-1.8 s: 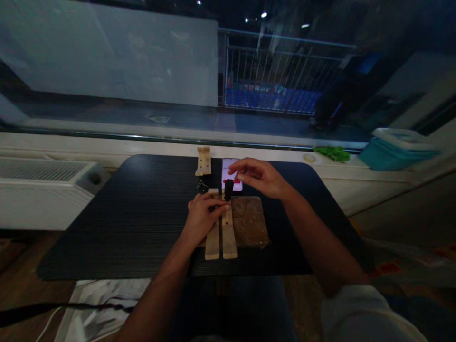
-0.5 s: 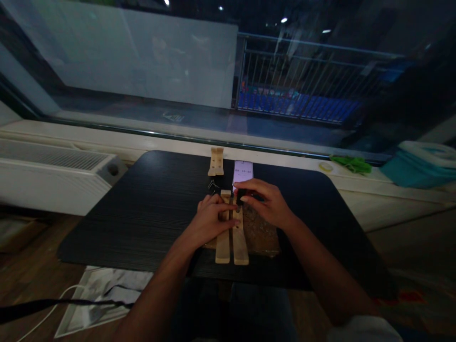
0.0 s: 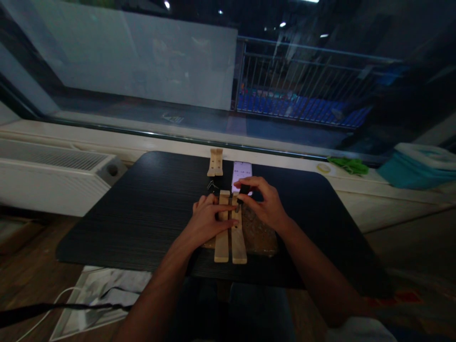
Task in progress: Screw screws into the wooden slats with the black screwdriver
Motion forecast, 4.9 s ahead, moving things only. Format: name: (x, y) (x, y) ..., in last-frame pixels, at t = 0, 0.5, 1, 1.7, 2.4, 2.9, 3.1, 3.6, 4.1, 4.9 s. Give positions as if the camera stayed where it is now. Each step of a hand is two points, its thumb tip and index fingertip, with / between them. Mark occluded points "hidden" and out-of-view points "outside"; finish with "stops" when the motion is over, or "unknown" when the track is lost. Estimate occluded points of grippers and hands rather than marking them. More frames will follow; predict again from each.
right hand: (238, 197)/(236, 184) (250, 196)/(239, 183) (243, 199)/(243, 187) (244, 199)/(239, 184) (241, 200)/(235, 188) (242, 198)/(240, 187) (241, 197)/(243, 186) (249, 195)/(240, 186) (242, 197)/(242, 189) (242, 200)/(240, 185)

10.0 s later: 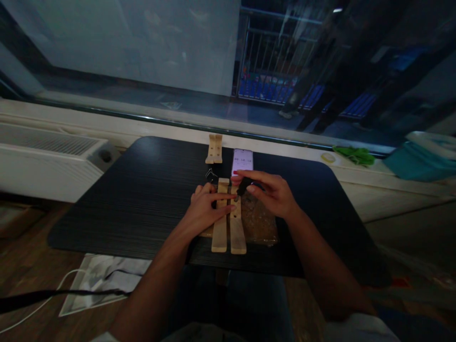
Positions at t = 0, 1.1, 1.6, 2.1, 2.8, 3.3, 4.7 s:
right hand: (245, 189)/(233, 174) (237, 186)/(238, 172) (245, 188)/(238, 173) (240, 186)/(237, 171) (238, 185)/(241, 169) (237, 185)/(236, 171) (237, 184)/(237, 165)

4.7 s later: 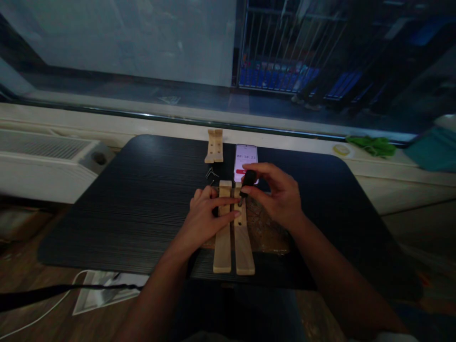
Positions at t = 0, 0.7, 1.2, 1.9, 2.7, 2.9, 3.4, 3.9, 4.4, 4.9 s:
black screwdriver: (247, 184) (247, 187) (244, 190) (262, 178) (285, 167) (285, 166) (286, 169) (285, 174) (283, 180) (282, 186)
small metal screw: hidden hidden hidden hidden hidden hidden (206, 175) (238, 194) (238, 205) (237, 212)
left hand: (237, 212)/(238, 202) (236, 209)/(238, 197) (237, 208)/(237, 198) (235, 209)/(238, 199) (209, 186)/(212, 184) (207, 184)/(210, 184) (203, 180)/(205, 178) (234, 200)/(236, 198) (238, 208)/(239, 206) (237, 214)/(239, 214)
right hand: (241, 189)/(241, 168) (242, 189)/(240, 174) (243, 192)/(235, 176) (261, 175)/(270, 159) (295, 155)/(302, 147) (295, 156)/(302, 147) (290, 160)/(290, 147) (245, 198)/(240, 195) (242, 204)/(237, 204) (279, 170)/(271, 171)

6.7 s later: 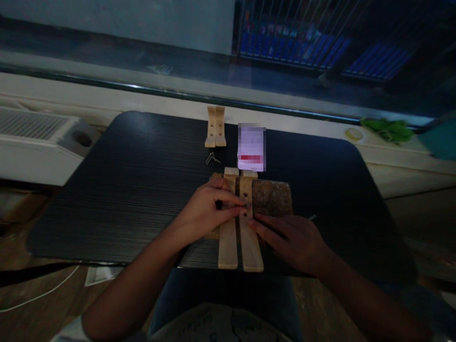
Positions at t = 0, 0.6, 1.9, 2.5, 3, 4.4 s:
small metal screw: (245, 206) (234, 194) (242, 201) (247, 211) stops
left hand: (243, 209)/(246, 209) (232, 196)/(229, 203) (240, 203)/(242, 206) (244, 211)/(246, 212) (242, 212)/(245, 215) (239, 213)/(247, 211)
right hand: (267, 229)/(251, 225) (267, 230)/(251, 223) (269, 231)/(253, 222) (269, 233)/(254, 223) (269, 241)/(260, 227) (252, 212)/(246, 211)

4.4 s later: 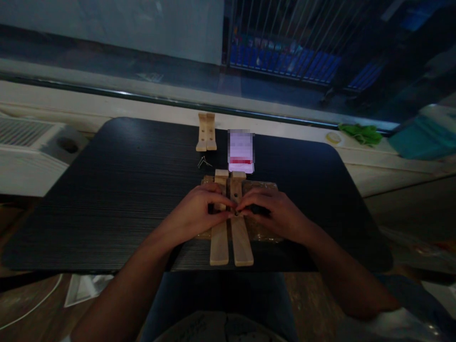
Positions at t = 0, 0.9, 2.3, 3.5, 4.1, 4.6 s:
black screwdriver: hidden hidden (291, 189) (254, 197) (257, 197) (259, 193)
left hand: (230, 213)/(238, 210) (232, 213)/(236, 214) (233, 211)/(238, 211) (234, 207)/(235, 207) (230, 210)/(235, 197) (230, 207)/(234, 196)
right hand: (242, 212)/(237, 211) (247, 213)/(236, 214) (309, 180)/(285, 178) (250, 196)/(233, 175) (264, 191)/(242, 171) (258, 193)/(256, 170)

